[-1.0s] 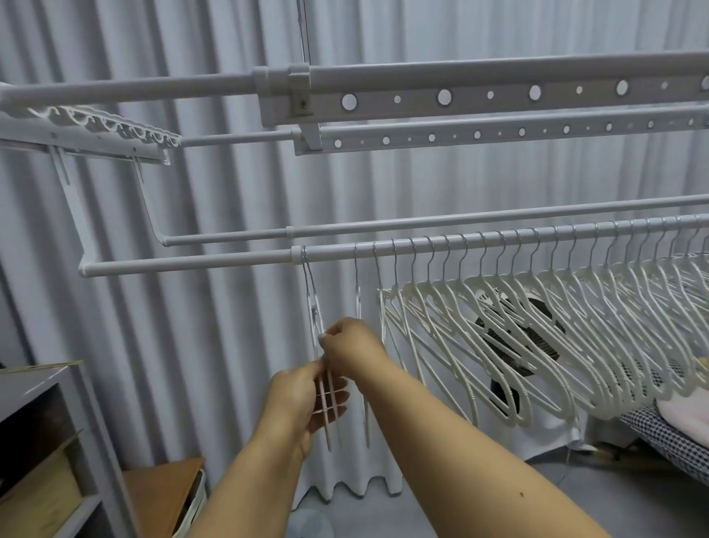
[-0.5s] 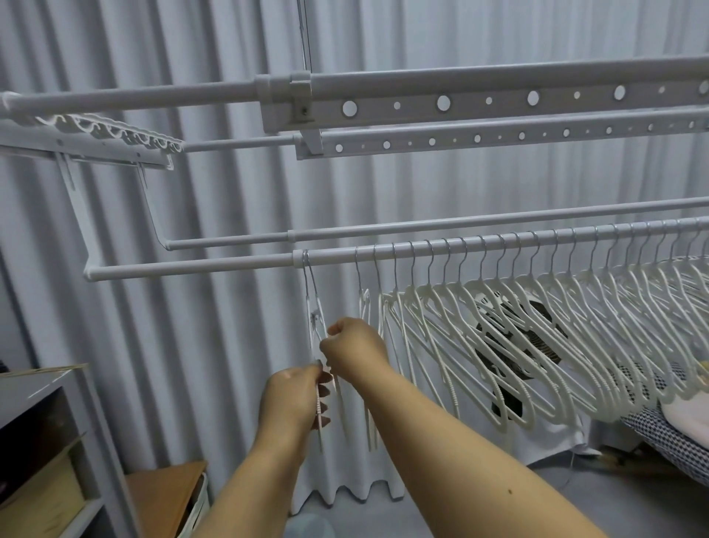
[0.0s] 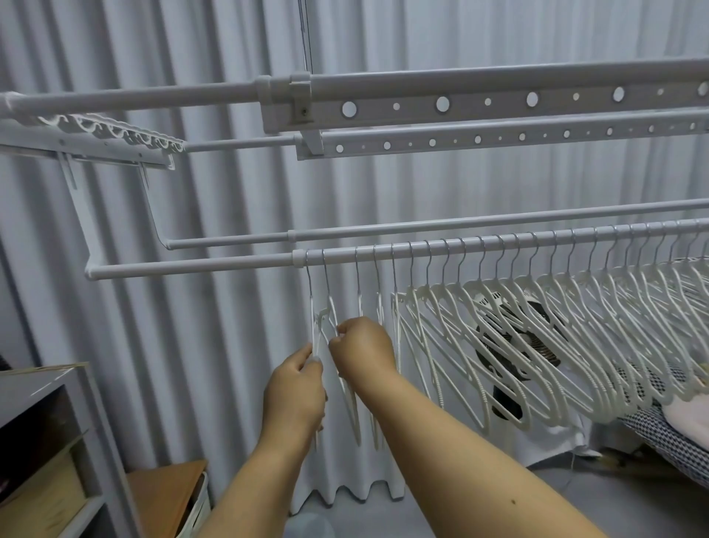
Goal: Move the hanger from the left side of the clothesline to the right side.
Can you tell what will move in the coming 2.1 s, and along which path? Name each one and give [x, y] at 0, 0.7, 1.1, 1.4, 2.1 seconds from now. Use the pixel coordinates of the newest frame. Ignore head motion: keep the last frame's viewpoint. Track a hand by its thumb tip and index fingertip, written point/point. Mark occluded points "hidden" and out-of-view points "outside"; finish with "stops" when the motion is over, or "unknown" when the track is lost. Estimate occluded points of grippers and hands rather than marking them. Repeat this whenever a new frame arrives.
left hand: [310, 359]/[310, 334] [317, 359]/[316, 333] [312, 359]/[311, 332] [311, 358]/[310, 333] [320, 357]/[328, 347]
right hand: [344, 344]/[339, 352] [353, 342]/[351, 348] [352, 344]/[352, 348] [353, 347]/[350, 351] [354, 333]/[356, 350]

